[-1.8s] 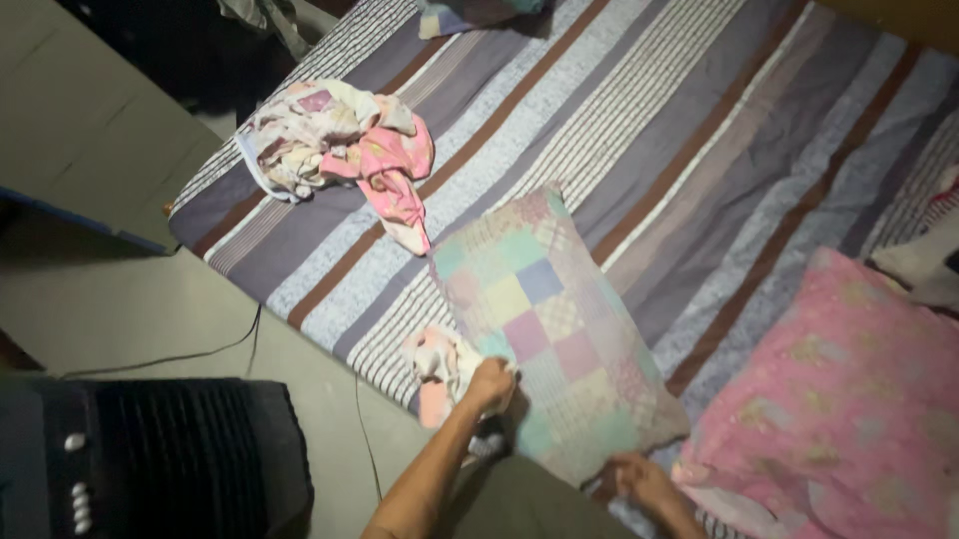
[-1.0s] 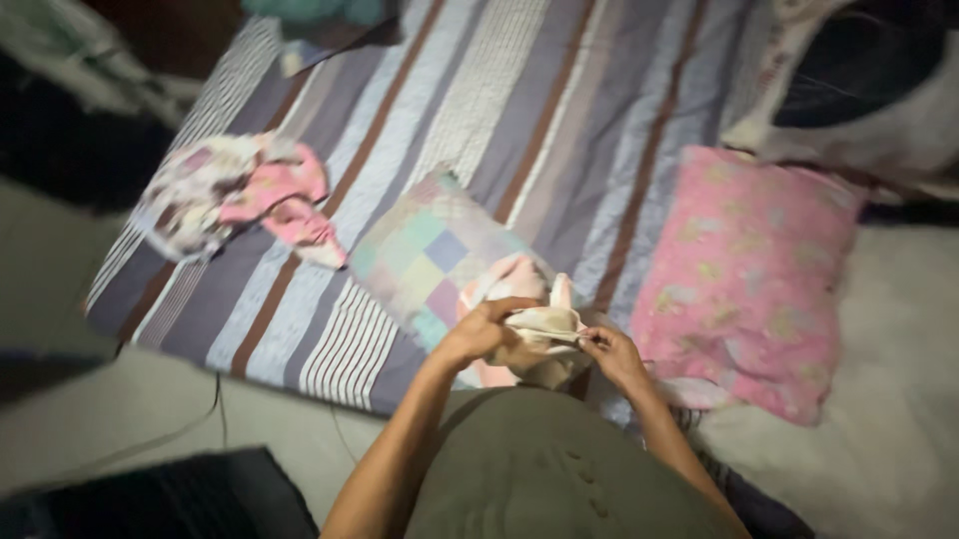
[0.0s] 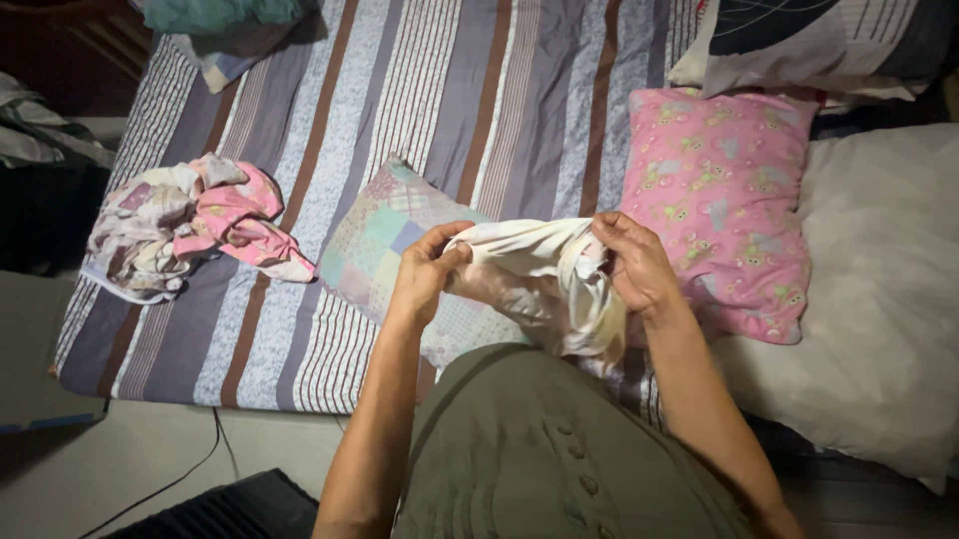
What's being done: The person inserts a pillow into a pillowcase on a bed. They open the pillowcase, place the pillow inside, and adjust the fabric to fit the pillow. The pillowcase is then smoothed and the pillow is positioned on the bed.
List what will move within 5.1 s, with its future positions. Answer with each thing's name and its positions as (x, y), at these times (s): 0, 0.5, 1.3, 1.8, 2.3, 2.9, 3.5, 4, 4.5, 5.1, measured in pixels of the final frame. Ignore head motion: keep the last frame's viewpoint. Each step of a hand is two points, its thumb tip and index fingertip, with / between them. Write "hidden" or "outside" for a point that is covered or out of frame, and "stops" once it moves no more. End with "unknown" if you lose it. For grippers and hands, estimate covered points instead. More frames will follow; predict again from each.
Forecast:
cream pillowcase with pastel dots: (547, 277) (544, 272) (538, 286) (544, 276) (554, 269) (469, 295) (497, 321) (548, 313) (550, 299) (555, 282)
left hand: (467, 247)/(471, 227) (487, 255)/(479, 219) (519, 259)/(535, 245) (498, 241)/(497, 220) (504, 253)/(520, 240) (411, 263)/(428, 243) (467, 278)/(487, 274) (507, 238)/(525, 221) (473, 253)/(482, 238) (494, 268)/(491, 238)
right hand: (600, 223)/(593, 221) (583, 222)/(577, 220) (561, 256)/(552, 215) (570, 236)/(556, 220) (594, 228)/(585, 199) (568, 247)/(566, 233) (570, 326)/(560, 304) (580, 295)/(551, 282) (607, 275)/(581, 269) (572, 258)/(559, 263)

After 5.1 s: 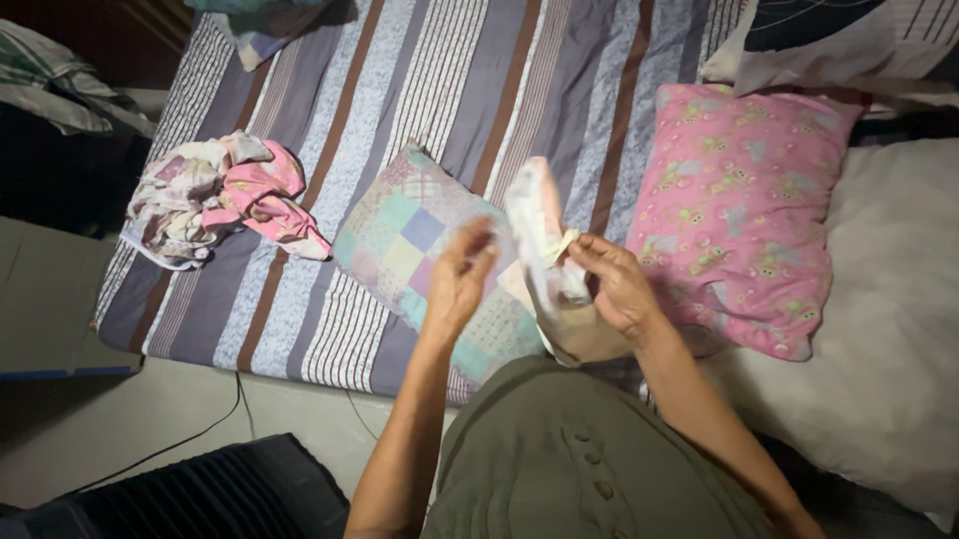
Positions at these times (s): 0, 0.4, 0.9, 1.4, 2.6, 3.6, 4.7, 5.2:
cream pillowcase with pastel dots: (557, 269) (554, 284) (540, 253) (535, 286) (522, 288) (659, 207) (583, 275) (548, 285)
left hand: (496, 252)/(495, 222) (545, 278)/(540, 265) (508, 239)/(515, 233) (498, 244)/(506, 243) (466, 301)/(476, 291) (529, 315)/(523, 296) (465, 295)/(471, 287) (412, 273)/(424, 262)
right hand: (576, 247)/(563, 251) (582, 243)/(556, 253) (562, 275)/(558, 236) (568, 277)/(550, 258) (594, 273)/(587, 263) (742, 130)/(646, 130) (559, 381)/(555, 370) (649, 255)/(637, 257)

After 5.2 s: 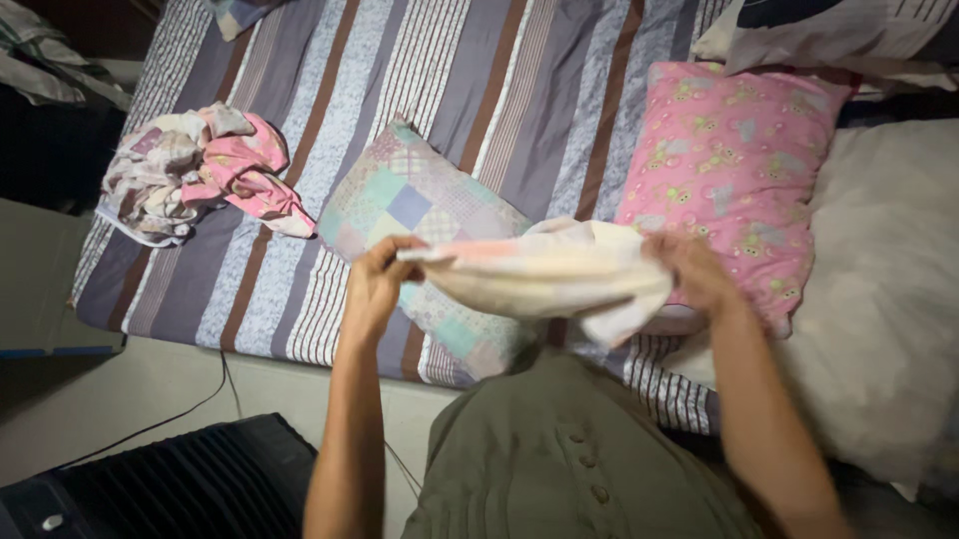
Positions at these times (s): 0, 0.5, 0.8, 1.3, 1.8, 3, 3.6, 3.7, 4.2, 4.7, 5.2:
cream pillowcase with pastel dots: (547, 275) (667, 94) (600, 183) (568, 253) (623, 240) (557, 276) (553, 160) (537, 182) (673, 188) outside (638, 225)
pink teddy-print pillow: (727, 187) (727, 187) (727, 187) (727, 187) (727, 187) (756, 115) (746, 75) (643, 201) stops
left hand: (408, 263)/(420, 251) (387, 123)/(386, 110) (417, 248)/(428, 233) (479, 285)/(490, 276) (595, 278)/(603, 269) (540, 261)/(539, 254) (484, 124)/(490, 114) (457, 118)/(467, 96) (440, 153)/(424, 79) outside (498, 252)/(508, 247)
right hand: (650, 246)/(638, 247) (867, 48)/(854, 31) (619, 263)/(616, 265) (615, 365)/(625, 350) (753, 280)/(802, 251) (625, 346)/(637, 317) (557, 283)/(591, 240) (568, 283)/(593, 243) (937, 212)/(906, 191) outside (738, 329)/(730, 314)

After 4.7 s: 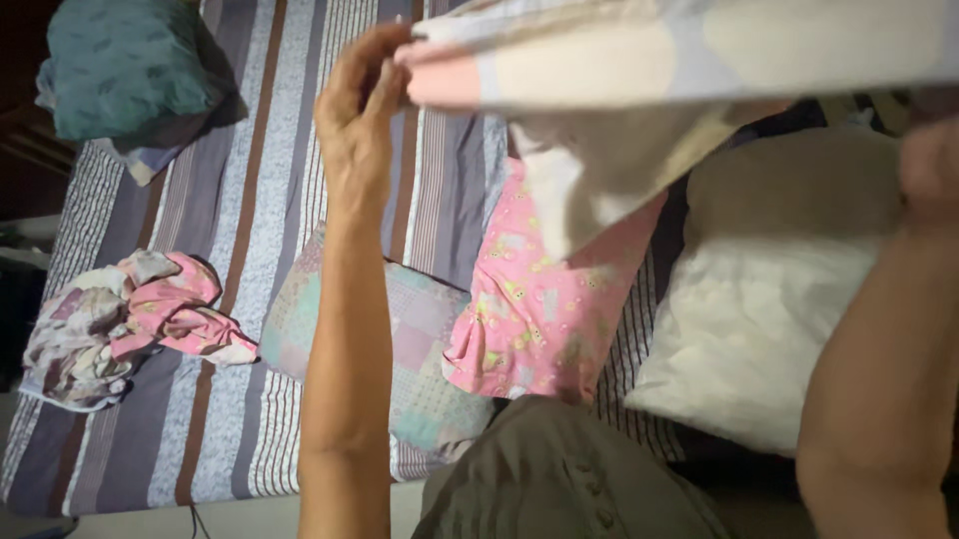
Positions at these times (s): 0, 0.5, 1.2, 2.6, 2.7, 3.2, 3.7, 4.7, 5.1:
cream pillowcase with pastel dots: (644, 82) (575, 262) (612, 155) (657, 102) (650, 99) (563, 208) (547, 277) stops
pastel patchwork pillow: (397, 352) (397, 352) (397, 352) (397, 352) (397, 352) (397, 352) (397, 352) (368, 341) (332, 337)
left hand: (399, 87)/(399, 54) (457, 315)/(466, 309) (422, 202)/(432, 186) (464, 76)/(472, 59) (461, 91)/(468, 74) (447, 286)/(454, 275) (426, 349)/(434, 339) (399, 388)/(390, 389) (312, 350)/(310, 339)
right hand: (815, 113)/(804, 92) (683, 333)/(673, 320) (776, 262)/(761, 235) (844, 102)/(835, 73) (861, 134)/(850, 101) (681, 367)/(672, 340) (655, 423)/(630, 397) (610, 433)/(597, 411) (594, 420)/(585, 404)

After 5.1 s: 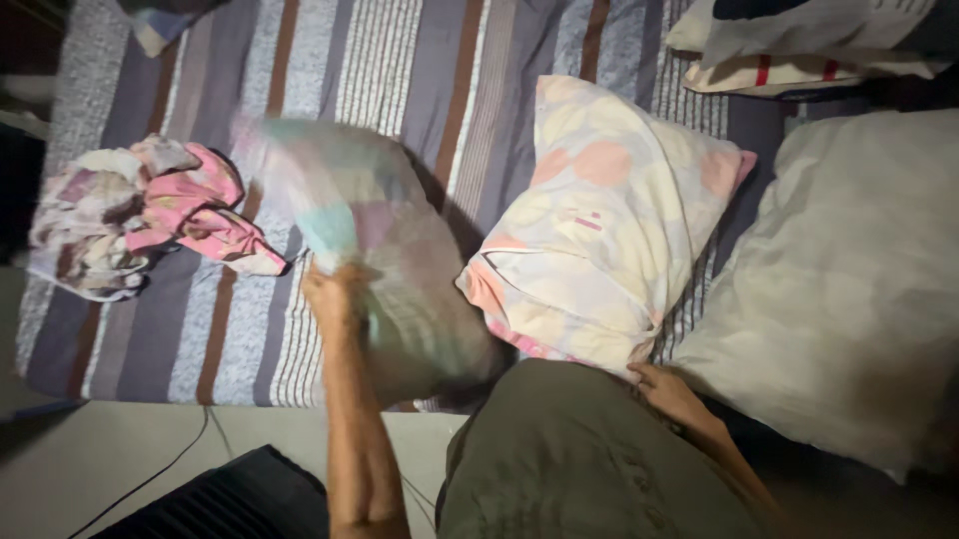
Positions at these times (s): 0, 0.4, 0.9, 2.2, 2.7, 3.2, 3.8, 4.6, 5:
cream pillowcase with pastel dots: (602, 225) (602, 225) (602, 225) (617, 213) (621, 203) (591, 182) (597, 182) (611, 187) (608, 195)
pastel patchwork pillow: (382, 262) (388, 271) (543, 291) (508, 294) (471, 308) (465, 315) (474, 298) (571, 278) (572, 291)
left hand: (356, 271)/(354, 259) (277, 343)/(284, 302) (433, 316)/(439, 294) (498, 330)/(493, 280) (542, 387)/(550, 318) (568, 391)/(603, 355) (587, 319)/(591, 278) (560, 398)/(564, 343) (550, 354)/(573, 321)
right hand: (634, 378)/(625, 361) (593, 331)/(583, 312) (635, 274)/(622, 271) (581, 295)/(587, 268) (596, 260)/(595, 257) (578, 215)/(575, 212) (601, 275)/(604, 270) (638, 328)/(644, 304) (653, 336)/(656, 327)

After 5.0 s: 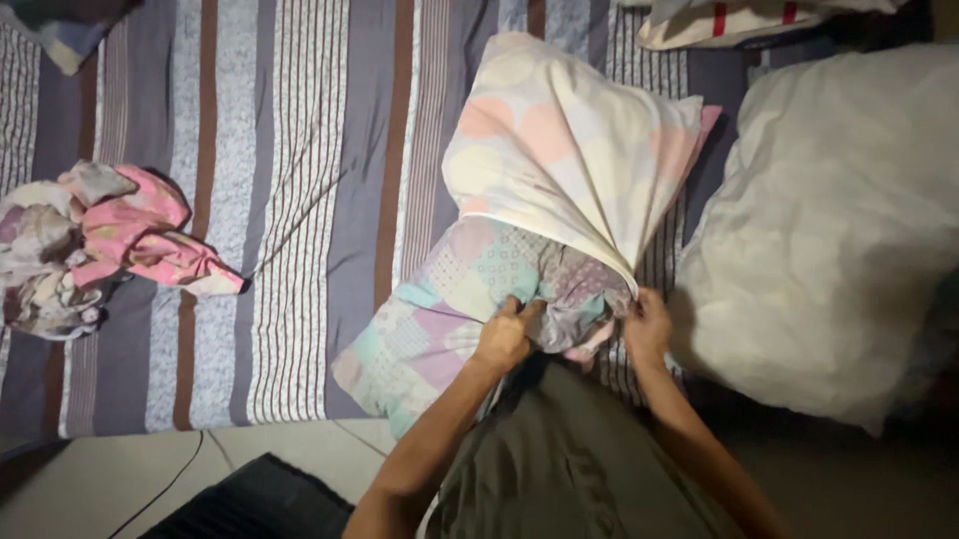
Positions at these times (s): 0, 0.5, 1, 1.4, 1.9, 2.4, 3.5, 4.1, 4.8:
cream pillowcase with pastel dots: (566, 157) (583, 141) (578, 152) (584, 157) (592, 138) (573, 201) (568, 189) (569, 184) (577, 188)
pastel patchwork pillow: (479, 307) (511, 292) (527, 297) stops
left hand: (522, 332)/(542, 296) (587, 337)/(600, 296) (445, 339)/(416, 299) (459, 270)/(457, 265) (531, 190)/(529, 185) (476, 286)/(480, 279) (443, 216)/(447, 203) (442, 245)/(441, 242) (581, 327)/(594, 311)
right hand: (628, 298)/(631, 289) (661, 281)/(664, 270) (648, 284)/(652, 286) (626, 325)/(633, 327) (647, 276)/(655, 277) (608, 354)/(612, 351) (654, 305)/(665, 287) (614, 279)/(611, 258) (613, 331)/(615, 329)

